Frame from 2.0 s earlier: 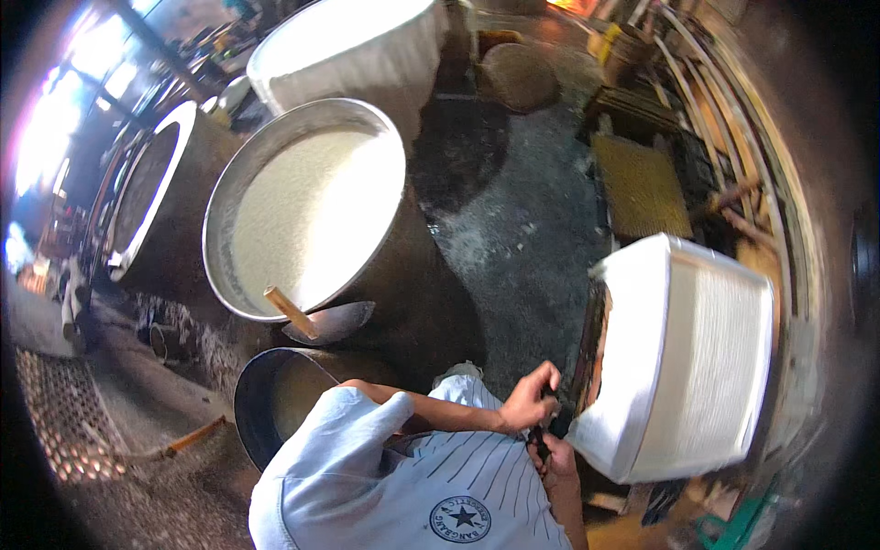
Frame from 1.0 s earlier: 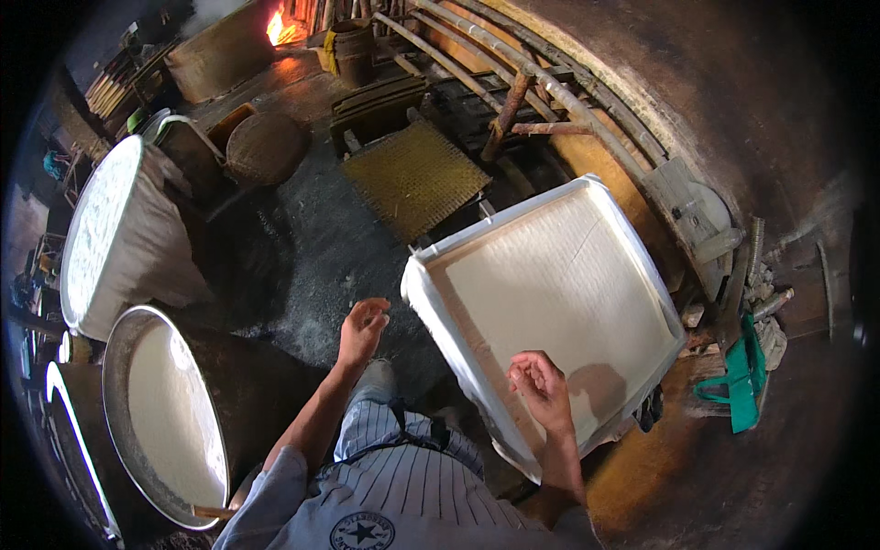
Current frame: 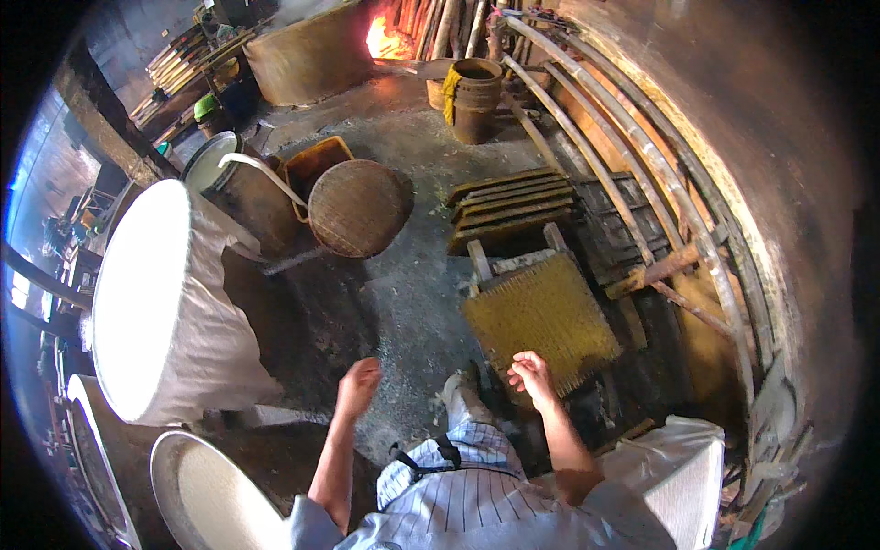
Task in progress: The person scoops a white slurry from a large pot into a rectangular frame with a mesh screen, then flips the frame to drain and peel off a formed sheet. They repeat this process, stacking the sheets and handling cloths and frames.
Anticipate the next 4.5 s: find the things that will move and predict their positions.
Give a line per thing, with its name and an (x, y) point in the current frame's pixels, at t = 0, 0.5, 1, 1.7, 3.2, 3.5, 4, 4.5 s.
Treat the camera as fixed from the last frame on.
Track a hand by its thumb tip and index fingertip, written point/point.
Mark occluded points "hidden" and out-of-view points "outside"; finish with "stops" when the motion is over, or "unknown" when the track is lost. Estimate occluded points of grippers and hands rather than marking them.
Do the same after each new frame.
dark wooden board with yellow battens: (506, 183) (506, 183) (488, 180) (380, 218) (621, 540) (631, 526) (628, 512) (624, 518)
left hand: (377, 375)/(375, 361) (320, 388)/(326, 393) (304, 324)/(305, 330) (298, 312)/(314, 315) (605, 508)/(600, 500) (626, 503)/(619, 496) (647, 506)/(669, 487) (643, 515)/(666, 497)
right hand: (516, 364)/(516, 359) (462, 206)/(464, 209) (473, 189)/(478, 200) (436, 182)/(441, 189) outside outside outside outside

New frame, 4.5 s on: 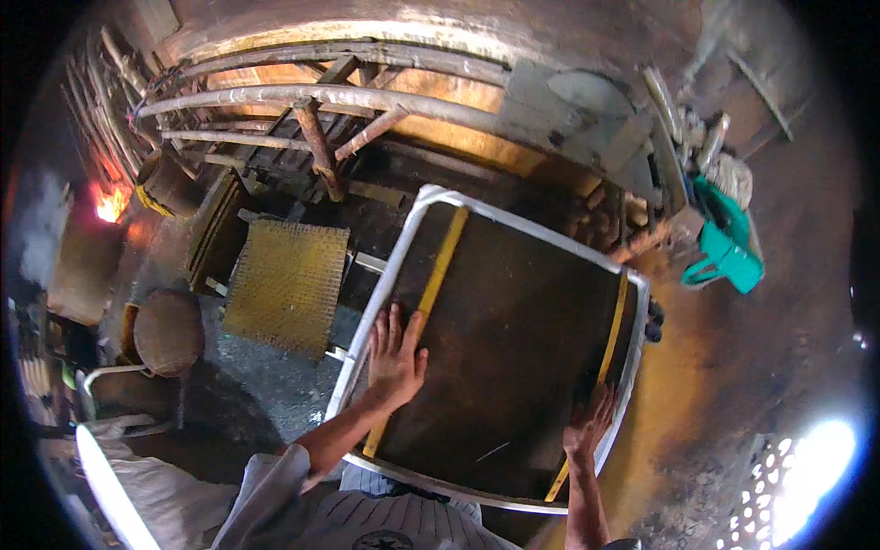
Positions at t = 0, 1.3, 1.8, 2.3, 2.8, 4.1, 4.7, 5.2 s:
dark wooden board with yellow battens: (502, 351) (502, 357) (502, 357) (542, 351) (535, 384) hidden hidden hidden
square wooden mold with black base: (378, 305) (378, 305) (382, 318) (425, 381) (422, 377) (464, 402) (480, 381) (480, 381)
white straining cloth: (381, 302) (406, 305) (425, 329) (473, 371) (467, 376) (399, 434) (392, 450) (386, 474)
left hand: (423, 352)/(415, 314) (327, 442)/(342, 432) (347, 390)/(321, 379) (415, 451)/(396, 443) (586, 469)/(577, 436) (388, 436)/(409, 420) (409, 529)/(423, 525) (285, 467)/(298, 458)
right hand: (581, 403)/(608, 382) (521, 142)/(528, 142) (588, 421)/(607, 399) (638, 431)/(637, 421) (602, 494)/(608, 469) outside/(389, 539) (465, 526)/(467, 509) (521, 528)/(524, 521)

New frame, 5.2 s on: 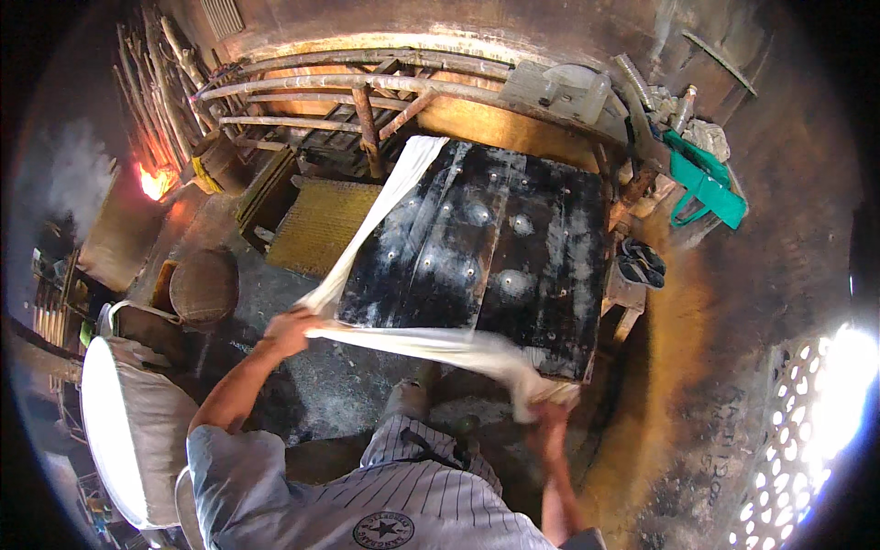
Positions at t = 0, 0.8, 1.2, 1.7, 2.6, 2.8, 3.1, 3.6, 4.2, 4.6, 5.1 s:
square wooden mold with black base: (478, 261) (476, 247) (464, 235) (461, 233) (297, 194) (275, 192) (256, 212) (329, 240) stops
white straining cloth: (399, 340) hidden hidden hidden (545, 271) (545, 271) (545, 271) (505, 302) (458, 264) (454, 260) (504, 251)
left hand: (306, 337)/(321, 326) (425, 161)/(416, 163) (377, 236)/(376, 244) (375, 228)/(364, 226) (298, 265)/(316, 252) (286, 299)/(283, 272) (256, 265)/(244, 262) (274, 290)/(278, 293) (369, 297)/(385, 296) (348, 329)/(349, 334) (436, 365)/(429, 352)
right hand: (529, 422)/(531, 407) (623, 354)/(616, 351) (604, 300)/(589, 296) (600, 293)/(587, 287) (322, 157)/(339, 149) (312, 177)/(320, 171) (261, 198)/(272, 193) (428, 212)/(434, 209) (404, 142)/(400, 140) (418, 123)/(422, 128) (556, 130)/(556, 134)

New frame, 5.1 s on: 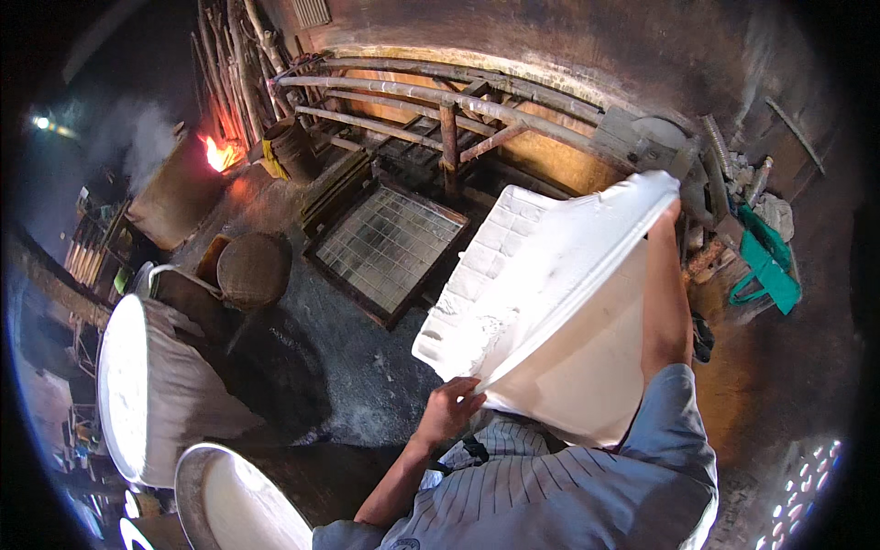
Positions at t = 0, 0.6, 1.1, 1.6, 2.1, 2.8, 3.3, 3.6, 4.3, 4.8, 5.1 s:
white straining cloth: (571, 296) (688, 364) (773, 421) (712, 371) (576, 250) stops
white pressed tofu slab: (495, 282) (495, 282) (495, 282) (495, 282) (495, 282) (540, 337) (553, 337) (566, 326) (373, 247) (285, 220) (286, 183)
left hand: (482, 398)/(478, 383) (652, 475)/(651, 466) unknown
right hand: (640, 182)/(638, 186) (789, 254)/(793, 249) unknown

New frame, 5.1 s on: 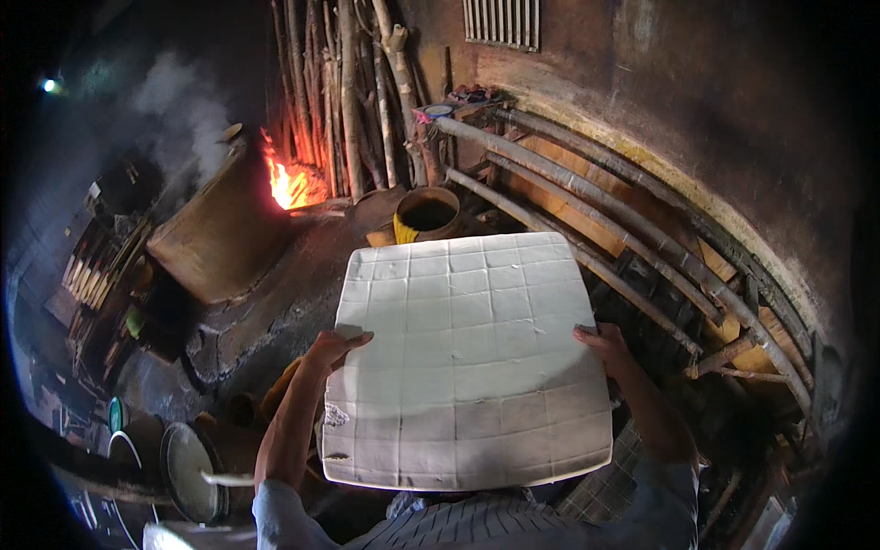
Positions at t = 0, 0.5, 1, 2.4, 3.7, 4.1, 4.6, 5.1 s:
white pressed tofu slab: (465, 357) (514, 194) (526, 147) (535, 123) stops
dark wooden board with yellow battens: hidden hidden hidden (555, 316) (484, 385) (498, 486) outside outside
left hand: (368, 338)/(369, 333) (459, 167)/(457, 173) (491, 126)/(486, 130) (543, 309)/(553, 313) (489, 364)/(492, 369) (501, 438)/(511, 435) (528, 545)/(534, 537) outside
right hand: (578, 330)/(576, 333) (605, 206)/(607, 212) (596, 167)/(601, 172) (338, 411)/(340, 410) (336, 365)/(339, 365) (317, 497)/(320, 495) outside outside

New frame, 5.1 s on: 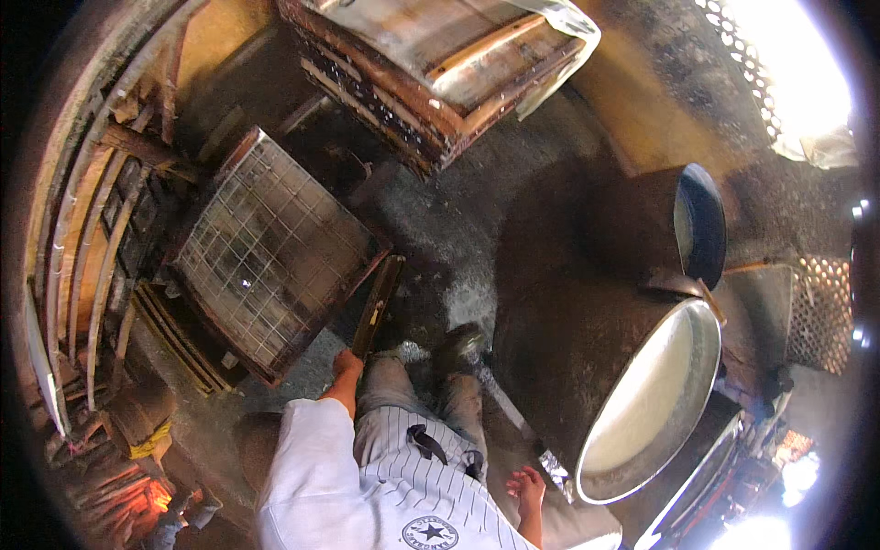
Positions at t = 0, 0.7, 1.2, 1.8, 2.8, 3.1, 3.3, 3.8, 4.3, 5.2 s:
white straining cloth: (567, 34) (567, 34) outside outside outside outside outside outside outside (266, 242)
dark wooden board with yellow battens: (377, 305) (368, 322) stops
left hand: (358, 358)/(350, 356) (536, 110)/(530, 105) (544, 22)/(533, 9) (511, 39)/(501, 32) outside outside (626, 2)/outside unknown
right hand: (523, 476)/(524, 469) (616, 112)/(610, 104) (551, 24)/(540, 4) (517, 32)/(503, 22) (562, 34)/(552, 11) (604, 24)/(601, 22) outside (623, 87)/(640, 70) outside (554, 22)/(554, 18)

